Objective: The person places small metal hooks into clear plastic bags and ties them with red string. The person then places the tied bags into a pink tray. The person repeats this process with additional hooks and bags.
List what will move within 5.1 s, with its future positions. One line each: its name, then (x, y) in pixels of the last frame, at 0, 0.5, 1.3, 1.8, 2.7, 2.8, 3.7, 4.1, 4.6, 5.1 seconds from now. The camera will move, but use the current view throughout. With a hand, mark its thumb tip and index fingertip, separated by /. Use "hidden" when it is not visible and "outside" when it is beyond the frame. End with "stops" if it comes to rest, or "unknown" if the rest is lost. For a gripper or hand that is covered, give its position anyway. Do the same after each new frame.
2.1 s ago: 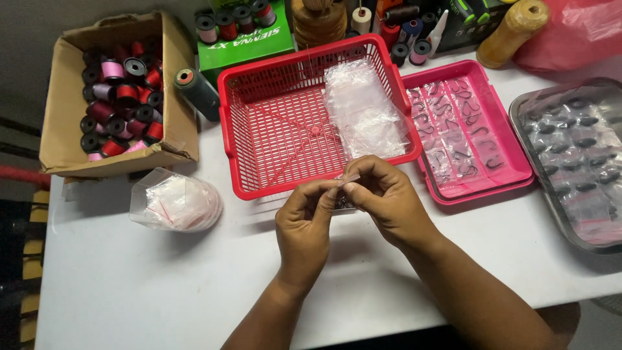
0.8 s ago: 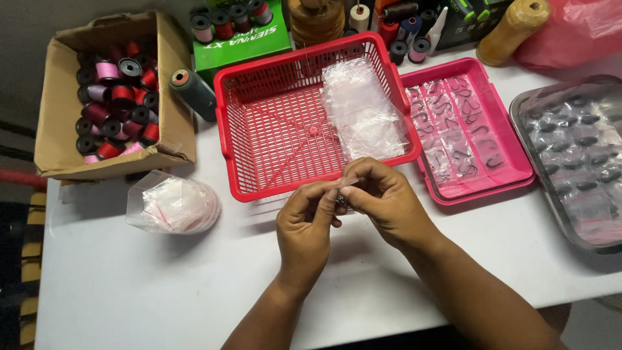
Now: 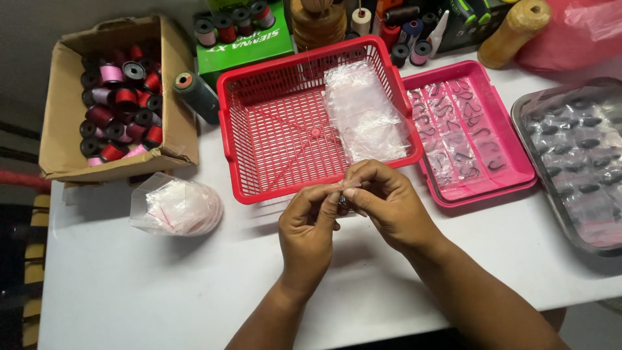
small clear zip bag: (346, 188) (344, 184) (340, 185) (341, 186) (336, 187) (337, 187) (338, 188) (337, 194) (358, 172) (336, 182)
left hand: (335, 192)/(340, 187) (337, 194)/(342, 190) (336, 192)/(338, 191) (336, 192)/(338, 191) (337, 197)/(337, 197) (336, 197)/(336, 197) (333, 195)/(336, 195) (341, 199)/(336, 196) (336, 198)/(337, 191) (343, 203)/(333, 188)
right hand: (344, 191)/(348, 189) (347, 190)/(349, 188) (342, 193)/(344, 191) (346, 190)/(347, 189) (344, 196)/(347, 194) (345, 195)/(347, 196) (348, 194)/(348, 190) (351, 193)/(350, 194) (372, 173)/(370, 171) (350, 201)/(337, 185)

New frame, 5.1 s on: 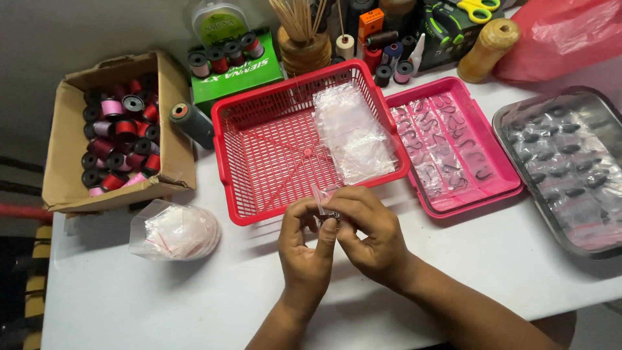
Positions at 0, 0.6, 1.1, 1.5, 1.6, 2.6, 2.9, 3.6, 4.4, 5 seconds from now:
small clear zip bag: (325, 199) (338, 206) (334, 208) (335, 209) (335, 209) (336, 209) (337, 209) (333, 209) (333, 212) (347, 217)
left hand: (332, 220)/(322, 205) (322, 211)/(326, 211) (325, 213)/(326, 211) (328, 212)/(328, 213) (328, 213)/(328, 214) (330, 215)/(330, 216) (328, 215)/(328, 216) (327, 216)/(328, 217) (316, 215)/(325, 198) (354, 220)/(350, 218)
right hand: (339, 218)/(326, 203) (337, 207)/(335, 190) (338, 206)/(336, 205) (337, 208)/(335, 203) (337, 208)/(338, 208) (338, 208)/(341, 210) (340, 206)/(341, 210) (338, 207)/(340, 210) (347, 198)/(335, 198) (348, 215)/(341, 210)

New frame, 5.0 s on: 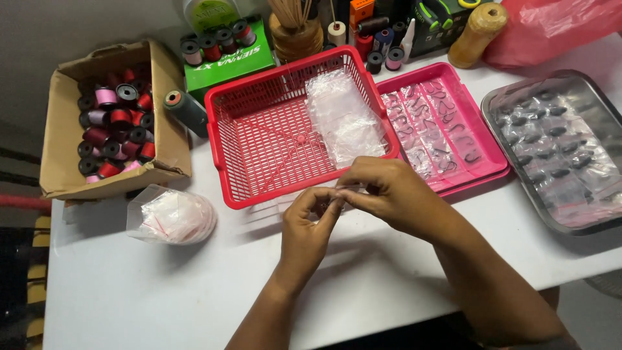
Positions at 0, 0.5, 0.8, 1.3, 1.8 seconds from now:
small clear zip bag: (337, 195) (347, 196) (347, 197) (372, 171) (417, 135)
left hand: (344, 199)/(341, 197) (353, 202)/(350, 200) (354, 203)/(351, 201) (360, 211)/(341, 187) (444, 311)/(438, 306)
right hand: (338, 193)/(332, 189) (351, 195)/(347, 191) (352, 194)/(347, 190) (380, 158)/(373, 151) (431, 132)/(426, 128)

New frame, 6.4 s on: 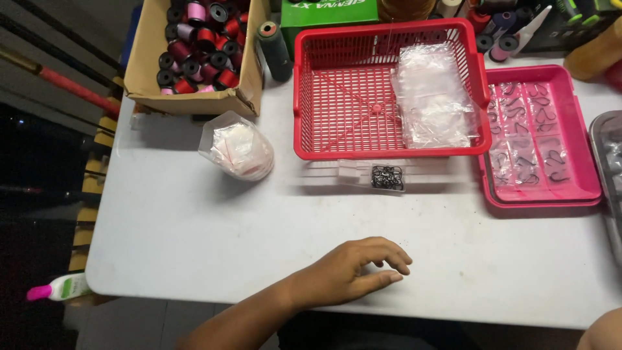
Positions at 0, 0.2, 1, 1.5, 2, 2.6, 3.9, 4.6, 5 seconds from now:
small clear zip bag: hidden hidden hidden (228, 135) (284, 111) (400, 148) (395, 169) (411, 167) (408, 179)
left hand: (396, 278)/(405, 275) (380, 263)/(390, 259) (236, 160)/(238, 154) (236, 131)/(227, 132) (251, 110)/(253, 118) (384, 152)/(380, 150) (389, 171)/(385, 166) (348, 154)/(359, 146) (350, 154)/(361, 147)

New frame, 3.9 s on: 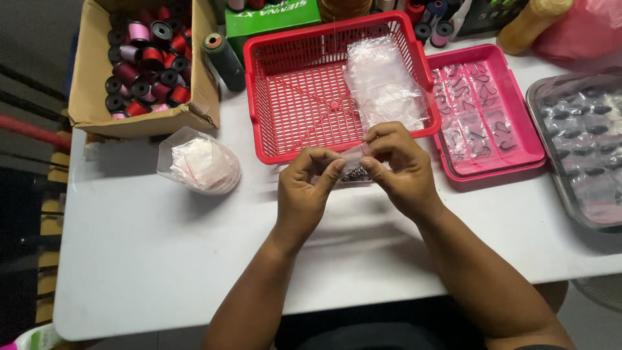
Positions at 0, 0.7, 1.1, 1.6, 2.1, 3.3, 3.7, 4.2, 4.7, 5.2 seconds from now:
small clear zip bag: (352, 158) (366, 155) (364, 166) (368, 161) (366, 152) (356, 176) (319, 157) stops
left hand: (346, 162)/(342, 157) (303, 150)/(315, 142) (305, 150)/(317, 143) (307, 149)/(317, 144) (307, 149)/(318, 144) (368, 188)/(360, 156) (341, 163)/(324, 137) stops
right hand: (362, 158)/(367, 153) (360, 170)/(349, 162) (370, 162)/(349, 170) (368, 165)/(352, 164) (366, 165)/(351, 164) (378, 154)/(329, 163) (396, 137)/(377, 142) (368, 170)/(369, 172) (359, 174)/(361, 170) (353, 172)/(357, 166)

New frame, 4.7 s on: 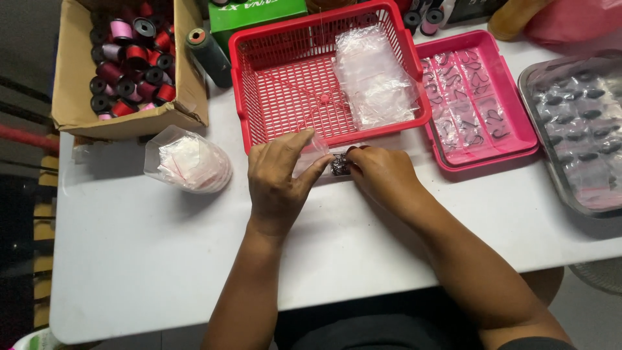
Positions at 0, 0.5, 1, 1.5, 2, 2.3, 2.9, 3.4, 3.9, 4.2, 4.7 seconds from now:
small clear zip bag: (310, 152) (308, 150) (307, 149) (310, 153) (334, 162) (342, 164) (340, 164) (307, 152) (310, 153) (320, 157) (320, 158)
small black metal fishing hook: hidden hidden (341, 158) (351, 159) (359, 153) (354, 157) (342, 160) (301, 156) (304, 156) (312, 160) (311, 161)
left hand: (332, 157)/(312, 131) (331, 156)/(311, 130) (327, 153)/(308, 127) (330, 156)/(312, 132) (349, 170)/(336, 143) (355, 174)/(343, 147) (353, 172)/(343, 146) (326, 155)/(309, 131) (329, 157)/(312, 133) (338, 162)/(322, 138) (338, 163)/(322, 138)
right hand: (351, 168)/(353, 163) (345, 166)/(348, 160) (346, 162)/(343, 157) (354, 154)/(349, 149) (372, 147)/(371, 147) (363, 152)/(363, 151) (357, 151)/(354, 154) (358, 151)/(353, 145) (357, 165)/(354, 160) (357, 172)/(352, 163) (355, 166)/(350, 160)

